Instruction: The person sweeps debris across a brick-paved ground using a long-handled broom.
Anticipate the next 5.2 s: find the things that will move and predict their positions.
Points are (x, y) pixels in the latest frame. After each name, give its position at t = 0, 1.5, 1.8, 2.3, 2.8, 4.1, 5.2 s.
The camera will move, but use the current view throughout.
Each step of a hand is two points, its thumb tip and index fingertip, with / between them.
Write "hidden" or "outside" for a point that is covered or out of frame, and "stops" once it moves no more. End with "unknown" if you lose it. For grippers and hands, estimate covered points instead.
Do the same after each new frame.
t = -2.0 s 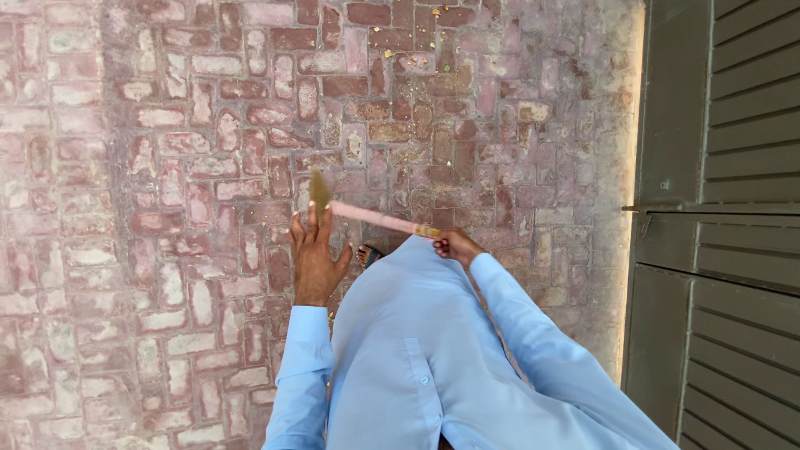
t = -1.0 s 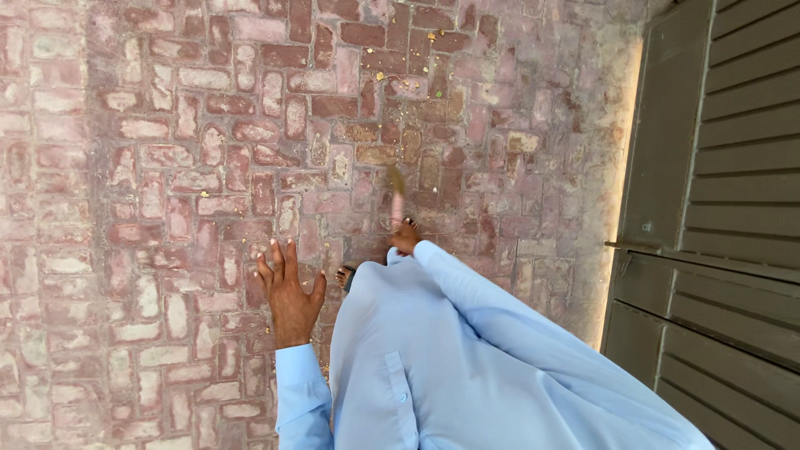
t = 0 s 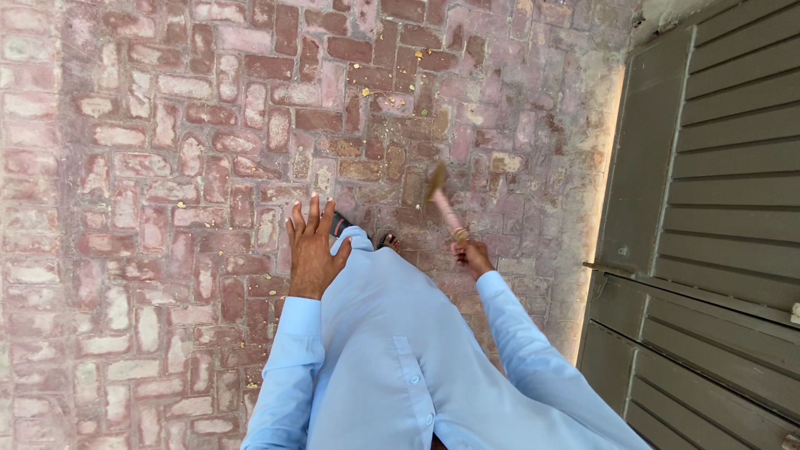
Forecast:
straw broom with pink handle: (445, 207) (384, 133) (471, 111) (444, 96) (335, 97) (444, 35) outside
left hand: (348, 239)/(330, 200) (312, 127)/(293, 79) (343, 108)/(322, 61) (330, 115)/(299, 73) (362, 93)/(334, 51) outside outside
right hand: (457, 239)/(454, 244) (437, 158)/(436, 164) (476, 135)/(475, 140) (424, 119)/(427, 129) (403, 104)/(401, 111) (428, 58)/(428, 67) (493, 21)/(492, 26)

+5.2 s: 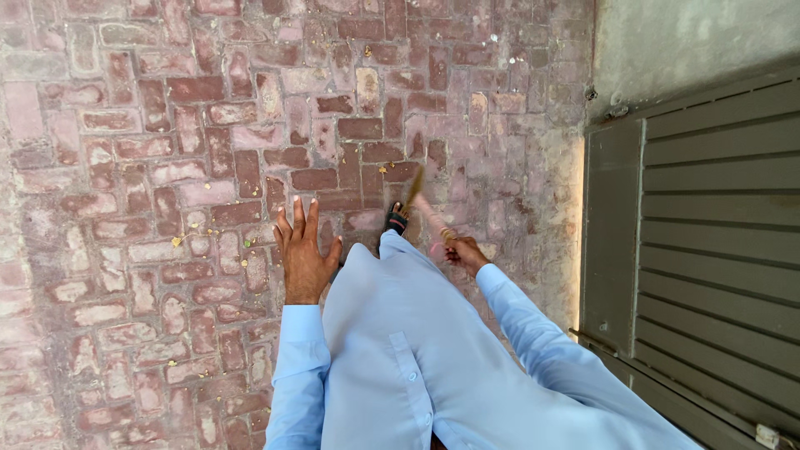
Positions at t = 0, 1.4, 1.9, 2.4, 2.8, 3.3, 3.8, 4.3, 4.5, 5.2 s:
straw broom with pink handle: (426, 209) (360, 181) (483, 141) (435, 107) (320, 92) (392, 77) (515, 33) (427, 22) (382, 32) outside
left hand: (338, 240)/(314, 202) (375, 201)/(347, 168) (365, 149)/(346, 106) (313, 102)/(287, 54) (296, 93)/(268, 45) (356, 49)/(340, 0) (392, 10)/outside (387, 27)/outside (393, 24)/outside outside
right hand: (445, 240)/(445, 246) (435, 189)/(443, 195) (485, 165)/(484, 168) (424, 124)/(423, 131) (358, 114)/(361, 119) (452, 102)/(454, 108) (512, 51)/(510, 56) (410, 55)/(415, 62) (399, 53)/(401, 60) (489, 12)/(485, 18)

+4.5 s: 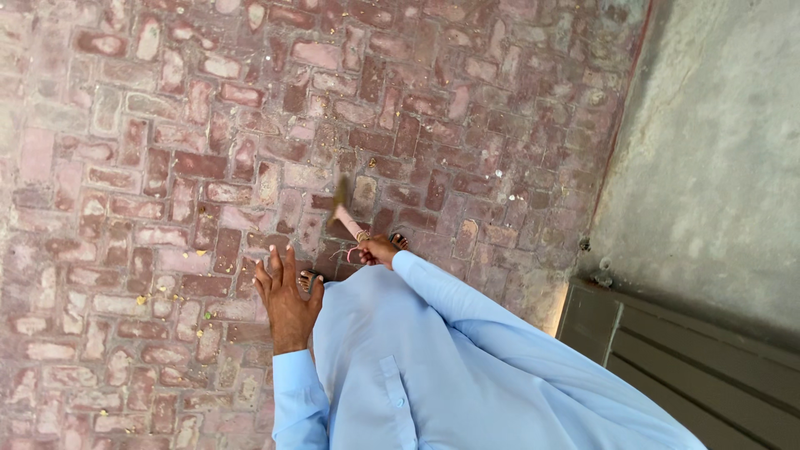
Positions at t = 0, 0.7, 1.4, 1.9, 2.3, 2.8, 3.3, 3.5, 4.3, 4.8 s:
straw broom with pink handle: (346, 219) (428, 209) (352, 148) (282, 148) (380, 124) (463, 102) (366, 74) (371, 62) (528, 67) (441, 16)
left hand: (320, 281)/(290, 248) (329, 216)/(311, 174) (246, 155)/(220, 110) (239, 142)/(211, 97) (263, 125)/(240, 79) (282, 104)/(255, 59) (325, 85)/(294, 45) (348, 73)/(319, 33) (386, 1)/outside outside
right hand: (357, 242)/(359, 247) (450, 233)/(444, 237) (348, 175)/(353, 179) (358, 152)/(364, 158) (418, 164)/(419, 167) (463, 113)/(466, 119) (368, 105)/(374, 110) (402, 81)/(413, 86) (528, 91)/(528, 95) (421, 47)/(422, 54)

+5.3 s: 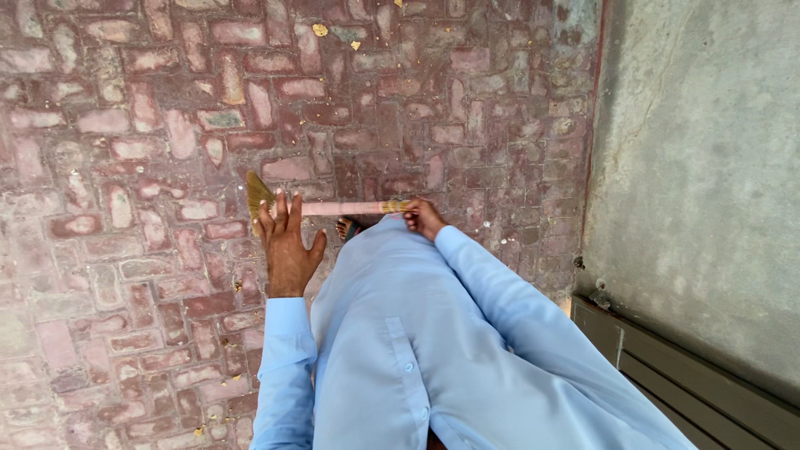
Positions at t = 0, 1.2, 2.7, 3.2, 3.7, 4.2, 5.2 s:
straw broom with pink handle: (328, 209) (458, 134) (537, 78) (382, 30) (428, 18) outside outside
left hand: (323, 232)/(297, 193) (372, 179)/(340, 144) (389, 57)/(369, 3) (366, 24)/outside outside outside outside
right hand: (406, 203)/(408, 210) (438, 161)/(441, 167) (527, 97)/(529, 101) (407, 75)/(409, 80) (503, 34)/(512, 37) outside outside

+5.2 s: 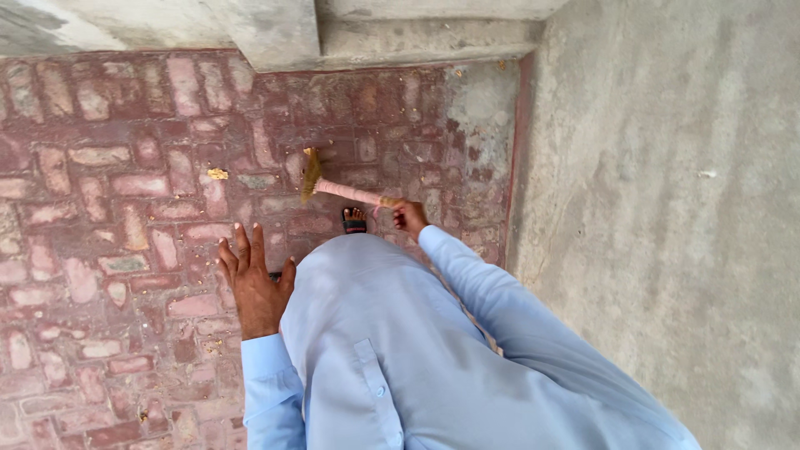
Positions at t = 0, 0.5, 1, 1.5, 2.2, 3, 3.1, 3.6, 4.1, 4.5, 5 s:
straw broom with pink handle: (342, 191) (407, 182) (426, 194) (418, 183) (573, 63) (526, 77) (536, 77) (504, 69) (439, 98) (491, 103) (461, 110)
left hand: (291, 259)/(258, 225) (305, 277)/(266, 249) (359, 335)/(321, 318) (427, 273)/(397, 249) (494, 179)/(464, 152) (476, 173)/(444, 150) (475, 173)/(443, 151) (466, 191)/(430, 174) (457, 192)/(420, 180) (447, 193)/(408, 178) (423, 221)/(384, 214)
right hand: (393, 202)/(394, 208) (445, 198)/(441, 202) (433, 203)/(434, 214) (483, 167)/(476, 173) (573, 75)/(576, 87) (577, 87)/(578, 90) (575, 78)/(577, 86) (495, 82)/(502, 87) (492, 94)/(498, 97) (528, 93)/(531, 97) (453, 111)/(458, 120)

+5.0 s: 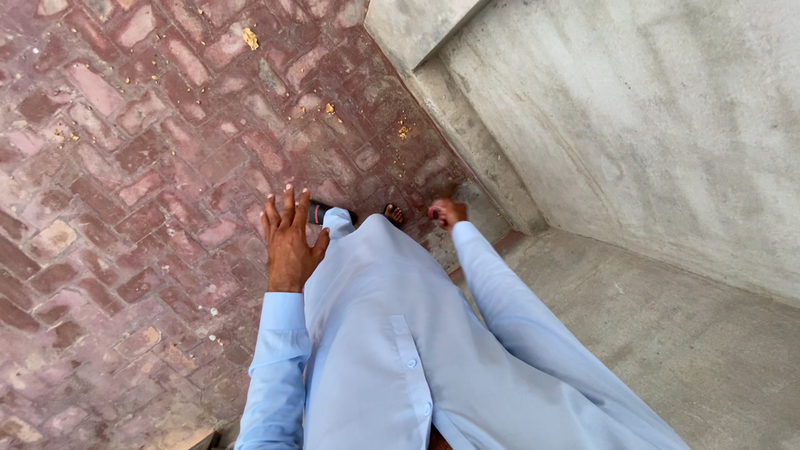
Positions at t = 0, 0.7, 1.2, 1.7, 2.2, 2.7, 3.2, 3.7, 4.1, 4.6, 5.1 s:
straw broom with pink handle: (441, 202) (323, 133) (346, 197) (254, 112) (308, 97) (397, 121) (285, 2) (277, 34) (332, 67) (172, 10) outside
left hand: (326, 230)/(305, 191) (283, 212)/(256, 171) (250, 213)/(222, 170) (175, 229)/(123, 191) (200, 171)/(156, 126) (193, 108)/(143, 52) (177, 111)/(118, 66) (123, 34)/outside (51, 6)/outside outside outside
right hand: (436, 197)/(432, 205) (386, 182)/(389, 186) (348, 199)/(352, 206) (283, 138)/(292, 147) (369, 133)/(373, 141) (399, 103)/(406, 112) (308, 39)/(311, 45) (360, 62)/(359, 72) (335, 76)/(335, 81) (166, 53)/(170, 60) (195, 14)/(204, 24)

